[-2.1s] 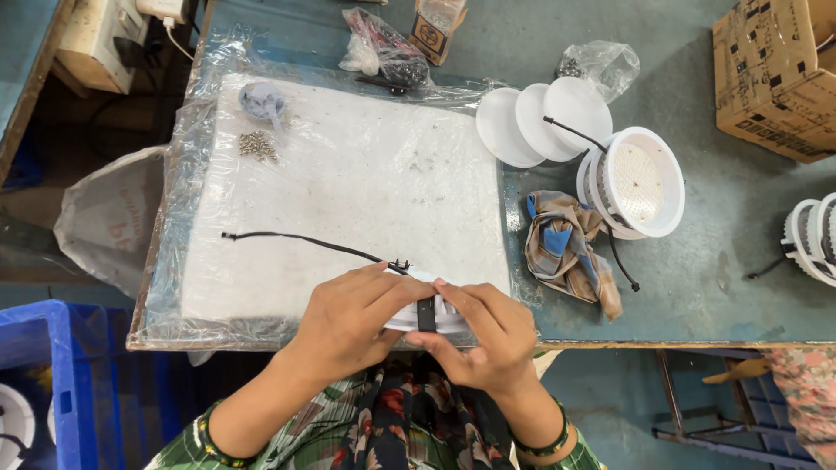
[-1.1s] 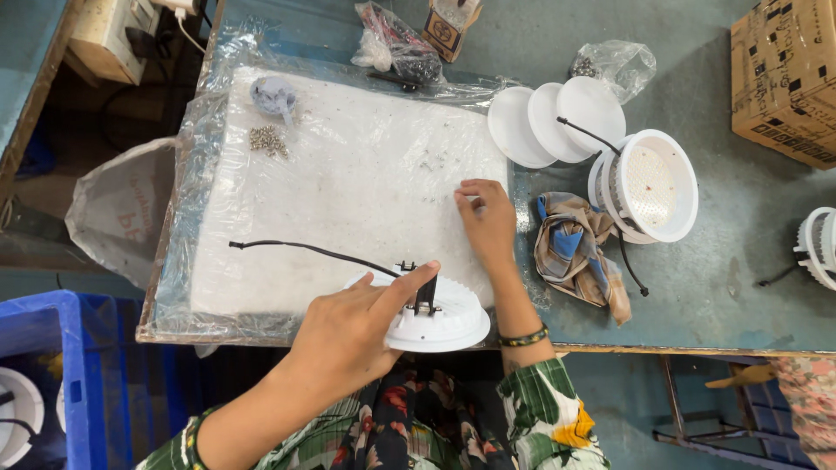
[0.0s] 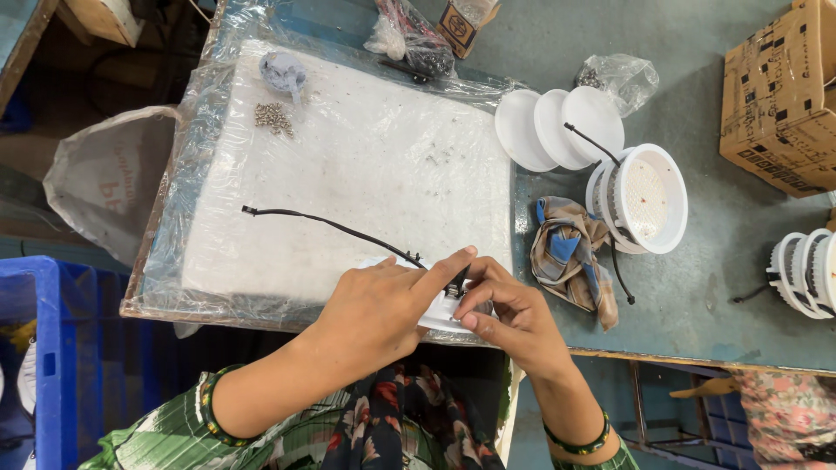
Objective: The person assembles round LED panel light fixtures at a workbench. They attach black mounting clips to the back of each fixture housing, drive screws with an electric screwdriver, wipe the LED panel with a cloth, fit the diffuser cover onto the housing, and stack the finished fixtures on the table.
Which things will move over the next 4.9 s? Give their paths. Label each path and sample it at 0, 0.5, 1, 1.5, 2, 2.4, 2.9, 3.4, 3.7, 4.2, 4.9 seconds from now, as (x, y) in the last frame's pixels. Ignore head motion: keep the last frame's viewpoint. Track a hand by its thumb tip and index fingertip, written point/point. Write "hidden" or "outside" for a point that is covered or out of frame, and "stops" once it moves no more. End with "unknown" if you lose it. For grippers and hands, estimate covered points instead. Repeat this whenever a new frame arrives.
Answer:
round white LED fixture with black clips and cable: (428, 298) (428, 296) (428, 294) (434, 284) (436, 283) (430, 277) (430, 271) (438, 279) stops
green electric screwdriver: hidden hidden hidden hidden outside outside outside (736, 232) (729, 238) (721, 235) (720, 254)
left hand: (415, 314)/(467, 245) (417, 318)/(465, 241) (420, 313)/(466, 241) (423, 301)/(469, 227) (421, 298)/(462, 224) (423, 295)/(449, 218) (425, 296)/(449, 214) (422, 298)/(460, 220) (426, 298)/(459, 218) (427, 295)/(461, 217) (433, 295)/(465, 215)
right hand: (464, 325)/(462, 320) (464, 322)/(461, 317) (462, 323)/(459, 317) (461, 307)/(462, 300) (458, 300)/(464, 292) (506, 133)/(509, 108) outside outside/(644, 215) outside/(634, 229) outside/(628, 226) outside/(646, 236)

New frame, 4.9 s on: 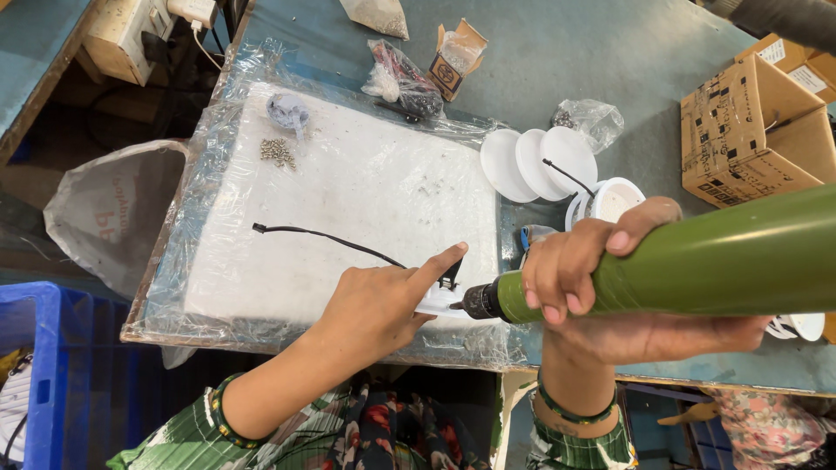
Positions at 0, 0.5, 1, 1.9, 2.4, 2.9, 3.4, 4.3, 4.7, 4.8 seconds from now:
round white LED fixture with black clips and cable: (434, 298) (436, 300) (437, 288) (384, 280) (432, 255) (383, 269) (404, 277) (395, 323) (377, 320) (376, 321)
green electric screwdriver: (679, 265) (668, 273) (697, 297) (551, 48) stops
left hand: (428, 318)/(459, 240) (432, 317)/(467, 243) (436, 310)/(465, 234) (368, 305)/(355, 263) (395, 280)/(388, 239) (361, 281)/(369, 233) (400, 294)/(418, 246) (391, 349)/(413, 301) (375, 347)/(385, 297) (379, 350)/(385, 300)
right hand: (801, 329)/(621, 254) (785, 341)/(609, 273) (749, 361)/(589, 278) (517, 244)/(479, 201) (464, 294)/(465, 273) (406, 286)/(419, 255) (419, 296)/(431, 265) (423, 314)/(425, 312) (396, 303)/(401, 304) (399, 304)/(403, 305)

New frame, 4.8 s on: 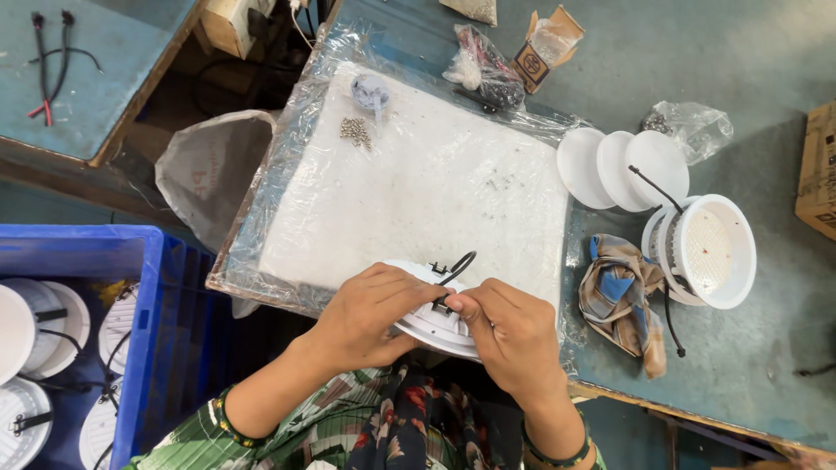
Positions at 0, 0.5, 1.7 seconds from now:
left hand: (427, 338)/(440, 291) (431, 339)/(449, 294) (406, 352)/(435, 265)
right hand: (454, 296)/(457, 298) (460, 298)/(467, 303) (510, 241)/(499, 239)

